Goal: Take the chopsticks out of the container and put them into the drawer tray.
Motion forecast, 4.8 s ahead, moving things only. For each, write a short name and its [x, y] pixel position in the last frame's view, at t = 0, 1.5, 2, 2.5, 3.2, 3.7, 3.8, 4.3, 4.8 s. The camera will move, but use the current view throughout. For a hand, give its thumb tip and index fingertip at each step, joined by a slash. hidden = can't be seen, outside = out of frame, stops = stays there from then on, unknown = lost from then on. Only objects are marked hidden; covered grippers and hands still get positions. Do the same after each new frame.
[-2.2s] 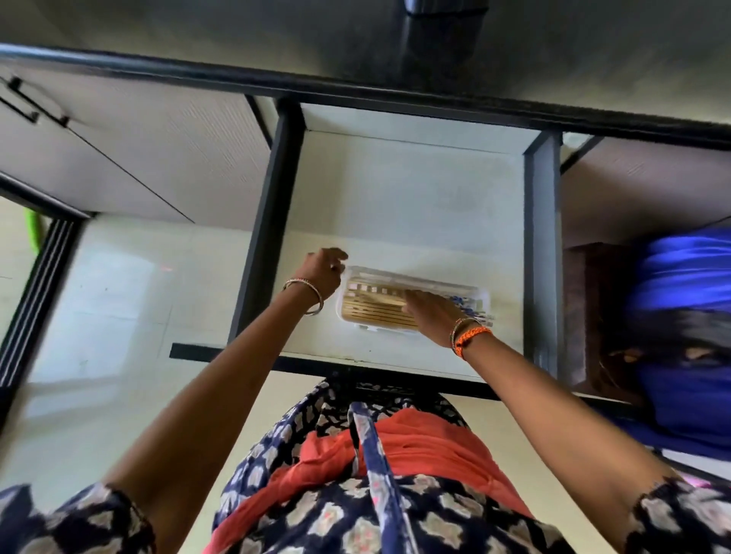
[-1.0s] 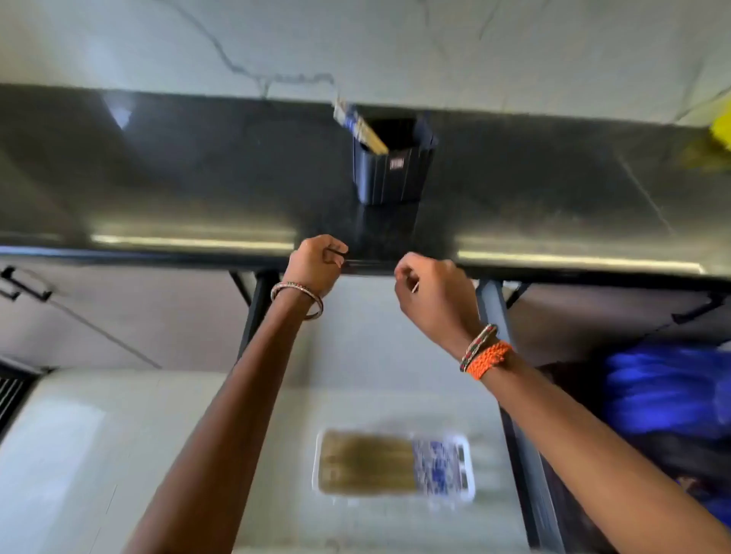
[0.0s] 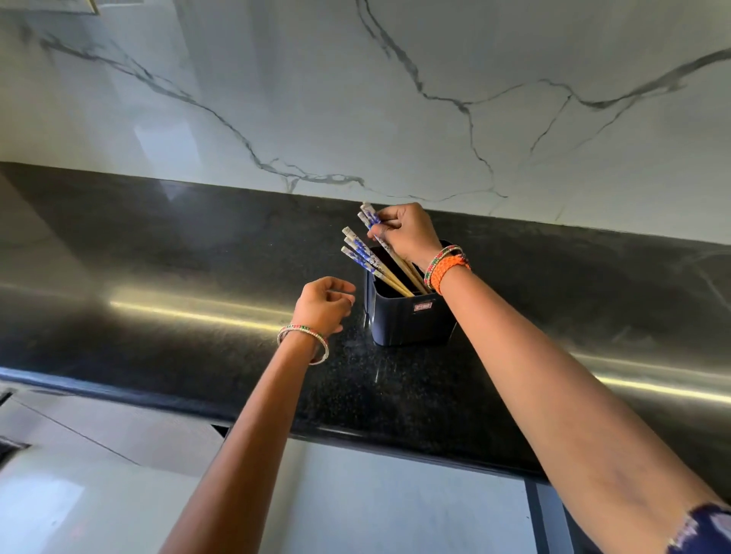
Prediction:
wooden chopsticks with blue patterned ends: [394, 251] outside outside outside outside outside outside outside outside
left hand: [350, 298]/[354, 291] outside outside outside outside outside stops
right hand: [371, 232]/[369, 225] outside outside outside outside outside outside outside outside

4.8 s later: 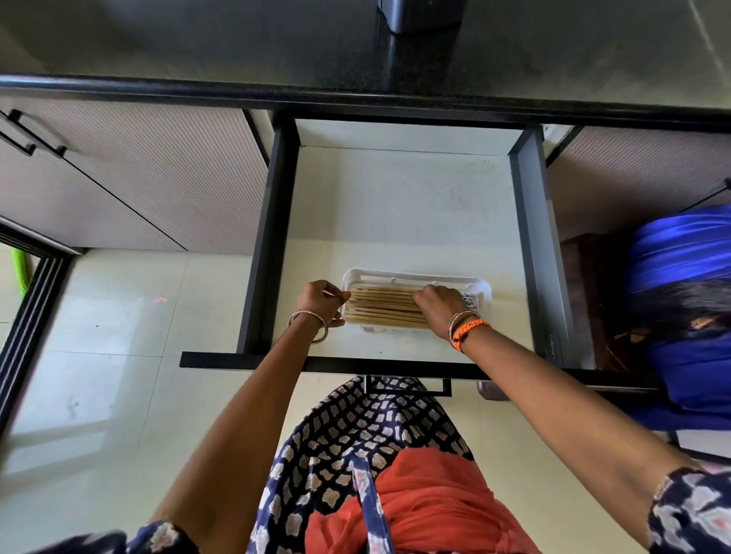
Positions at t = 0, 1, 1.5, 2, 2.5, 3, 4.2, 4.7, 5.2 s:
wooden chopsticks with blue patterned ends: hidden outside outside outside [439, 225] [406, 290] hidden hidden hidden
left hand: [349, 293]/[340, 297] outside [353, 67]/[349, 58] [338, 88]/[348, 70] [336, 260]/[345, 257] [343, 286]/[344, 300] [344, 41]/[347, 44] [362, 72]/[354, 45] [364, 75]/[353, 51]
right hand: [436, 301]/[423, 300] outside outside outside [490, 223]/[493, 227] [448, 285]/[452, 288] outside outside outside

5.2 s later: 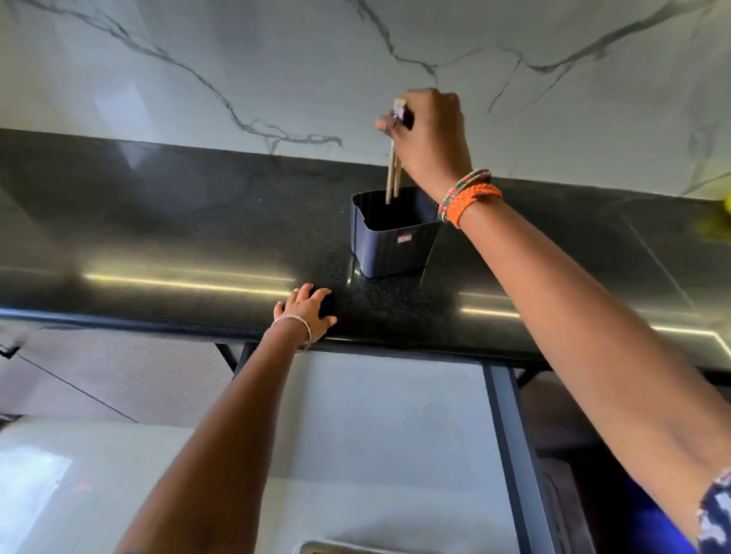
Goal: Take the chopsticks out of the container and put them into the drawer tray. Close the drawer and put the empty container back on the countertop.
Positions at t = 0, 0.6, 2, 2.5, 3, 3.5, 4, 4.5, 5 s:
white drawer with dark sides: [383, 474] [383, 474] [383, 474] [383, 474] [383, 474] [374, 426] [378, 375] [376, 368] [374, 360]
wooden chopsticks with blue patterned ends: [395, 154] [389, 525] outside outside hidden hidden hidden hidden hidden
left hand: [333, 315]/[326, 290] [283, 553]/[279, 529] outside outside outside outside/[356, 551] [349, 365]/[355, 322] [342, 353]/[357, 333] [354, 246]/[335, 239]
right hand: [385, 114]/[403, 135] [453, 529]/[453, 545] outside outside outside outside [424, 358]/[415, 328] [422, 344]/[411, 337] [443, 242]/[433, 236]

